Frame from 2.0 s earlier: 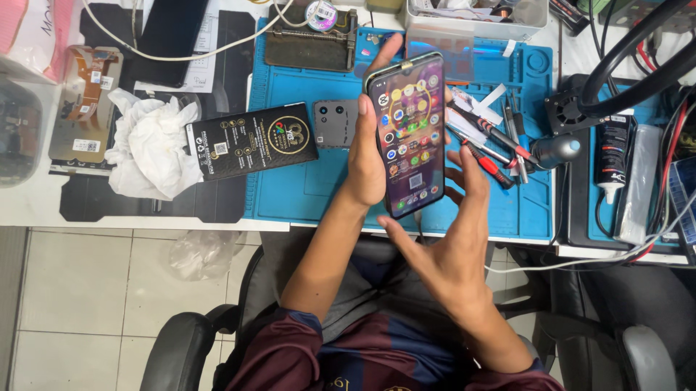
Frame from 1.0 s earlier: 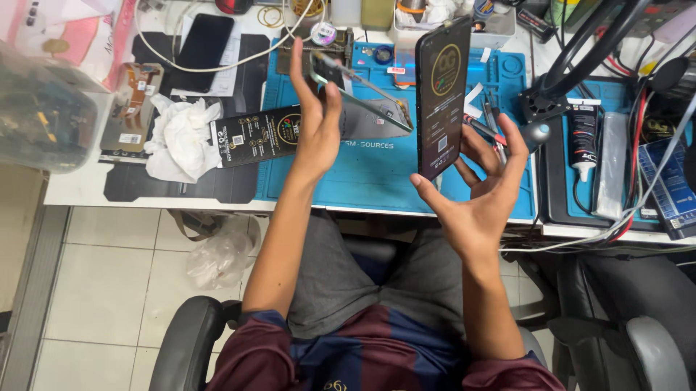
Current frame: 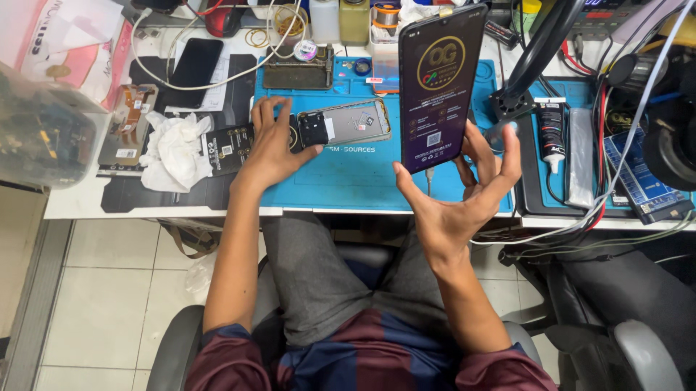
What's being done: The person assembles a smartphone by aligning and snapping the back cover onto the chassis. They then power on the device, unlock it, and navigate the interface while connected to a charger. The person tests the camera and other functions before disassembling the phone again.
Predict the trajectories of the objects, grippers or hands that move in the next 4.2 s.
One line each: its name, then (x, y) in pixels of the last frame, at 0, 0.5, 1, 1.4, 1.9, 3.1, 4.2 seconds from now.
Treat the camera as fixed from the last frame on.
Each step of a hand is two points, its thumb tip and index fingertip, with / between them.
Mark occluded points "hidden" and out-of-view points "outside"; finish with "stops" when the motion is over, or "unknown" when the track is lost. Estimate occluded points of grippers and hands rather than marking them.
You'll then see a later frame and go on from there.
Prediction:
black smartphone with printed screen film: (438, 89) (420, 73) (407, 67) (411, 88) stops
left hand: (323, 149)/(290, 97) (373, 80)/(441, 84) (367, 67)/(436, 76) (369, 85)/(426, 94) (365, 83)/(423, 92) (366, 86)/(422, 94) (364, 84)/(424, 98)
right hand: (395, 168)/(506, 136) (379, 153)/(488, 111) (395, 150)/(471, 88) (434, 129)/(454, 98) (423, 136)/(440, 103) (416, 140)/(439, 103) (423, 137)/(438, 102)

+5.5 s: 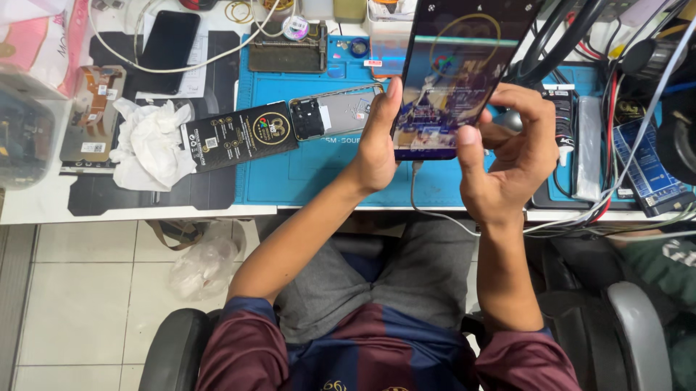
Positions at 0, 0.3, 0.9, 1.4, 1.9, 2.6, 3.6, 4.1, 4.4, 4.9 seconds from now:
black smartphone with printed screen film: (457, 67) (448, 65) (485, 59) (431, 73) (430, 75) (435, 70) (436, 74) (436, 68) (432, 66) (430, 62)
left hand: (390, 81)/(436, 73) (387, 75)/(441, 84) (398, 57)/(471, 85) (372, 66)/(454, 90) (371, 75)/(449, 95) (377, 74)/(450, 100) (375, 75)/(452, 101) (373, 69)/(453, 95) (369, 67)/(449, 93) (370, 65)/(448, 88)
right hand: (464, 123)/(496, 99) (468, 119)/(495, 88) (487, 126)/(550, 73) (444, 124)/(475, 89) (440, 127)/(465, 96) (449, 127)/(472, 96) (450, 126)/(473, 94) (449, 124)/(473, 90) (445, 123)/(469, 89) (444, 124)/(466, 88)

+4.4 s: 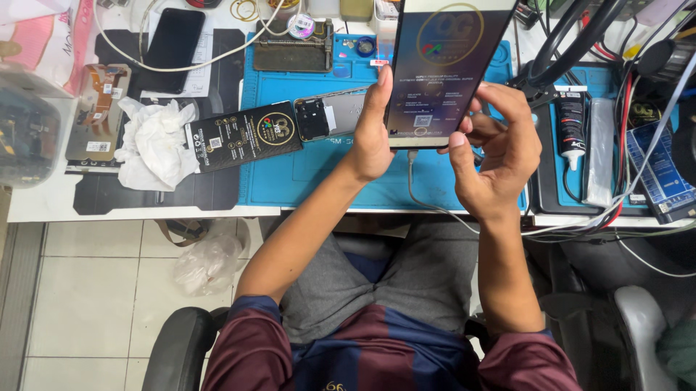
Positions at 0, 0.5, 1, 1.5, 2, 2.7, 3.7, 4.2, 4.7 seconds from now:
black smartphone with printed screen film: (442, 67) (440, 63) (439, 63) (435, 68) (434, 67) (428, 73) (419, 77) (417, 69) (422, 66)
left hand: (377, 69)/(458, 95) (377, 66)/(457, 90) (376, 71)/(454, 89) (376, 70)/(454, 89) (375, 71)/(454, 88) (372, 80)/(438, 91) (372, 80)/(446, 89) (364, 73)/(442, 84) (370, 74)/(423, 73)
right hand: (454, 126)/(480, 92) (452, 127)/(476, 90) (448, 126)/(474, 87) (446, 127)/(470, 88) (445, 127)/(471, 88) (438, 132)/(460, 95) (477, 47)/(467, 28) (467, 53)/(456, 32) (456, 78)/(448, 70)

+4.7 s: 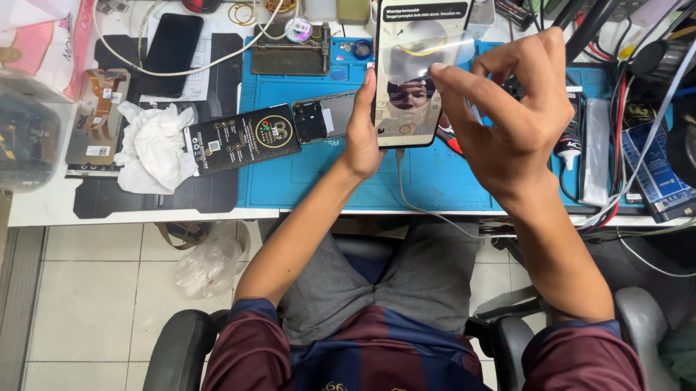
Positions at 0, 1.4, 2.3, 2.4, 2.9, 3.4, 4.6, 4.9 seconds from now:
black smartphone with printed screen film: (418, 67) (422, 70) (420, 77) (421, 79) (417, 93) (406, 134) (402, 147) (401, 147)
left hand: (366, 76)/(420, 75) (371, 77)/(437, 84) (366, 78)/(439, 89) (368, 80)/(440, 90) (367, 96)/(435, 99) (368, 131)/(426, 135) (364, 145)/(417, 151) (362, 144)/(416, 150)
right hand: (451, 79)/(443, 71) (469, 79)/(466, 63) (404, 154)/(472, 70) (398, 158)/(468, 70) (402, 156)/(479, 73) (405, 177)/(450, 93) (383, 204)/(434, 114) (385, 202)/(433, 115)

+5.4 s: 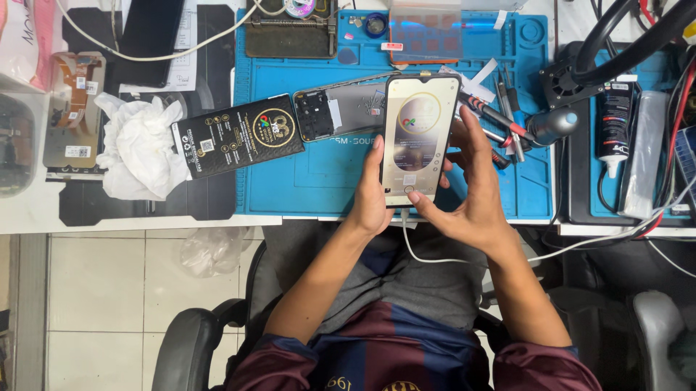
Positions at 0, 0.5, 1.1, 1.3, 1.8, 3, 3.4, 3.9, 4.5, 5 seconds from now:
right hand: (411, 193)/(467, 107) (419, 173)/(478, 84) (399, 209)/(475, 92) (406, 189)/(494, 86) (427, 163)/(518, 71) (416, 182)/(463, 75) (421, 151)/(459, 86) (420, 157)/(460, 85) (445, 135)/(488, 66) (393, 211)/(470, 110)

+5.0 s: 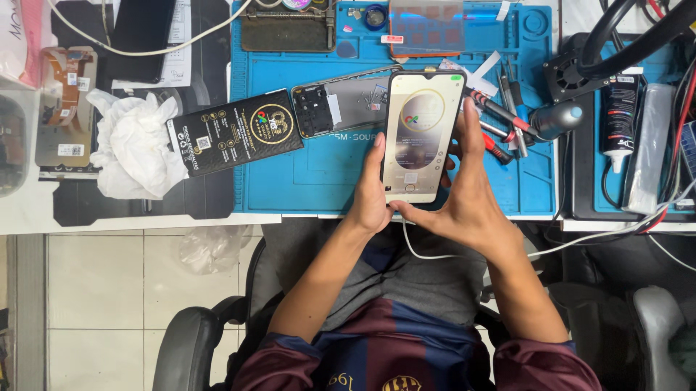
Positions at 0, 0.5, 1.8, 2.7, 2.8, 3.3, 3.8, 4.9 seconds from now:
black smartphone with printed screen film: (422, 138) (423, 138) (424, 138) (425, 138) (425, 138) (423, 137) (423, 138) (393, 149)
white charging cable: (416, 256) (416, 256) (416, 256) (416, 256) (416, 256) (416, 256) (416, 256) (466, 253)
left hand: (377, 134)/(437, 138) (378, 133)/(439, 138) (378, 133)/(439, 138) (379, 134)/(436, 133) (378, 133)/(437, 134) (377, 134)/(436, 136) (377, 135)/(435, 138) (356, 179)/(419, 128)
right hand: (394, 206)/(474, 101) (411, 189)/(505, 79) (408, 187)/(492, 79) (417, 174)/(511, 61) (416, 174)/(509, 62) (414, 175)/(499, 66) (435, 130)/(503, 43) (436, 219)/(450, 207)

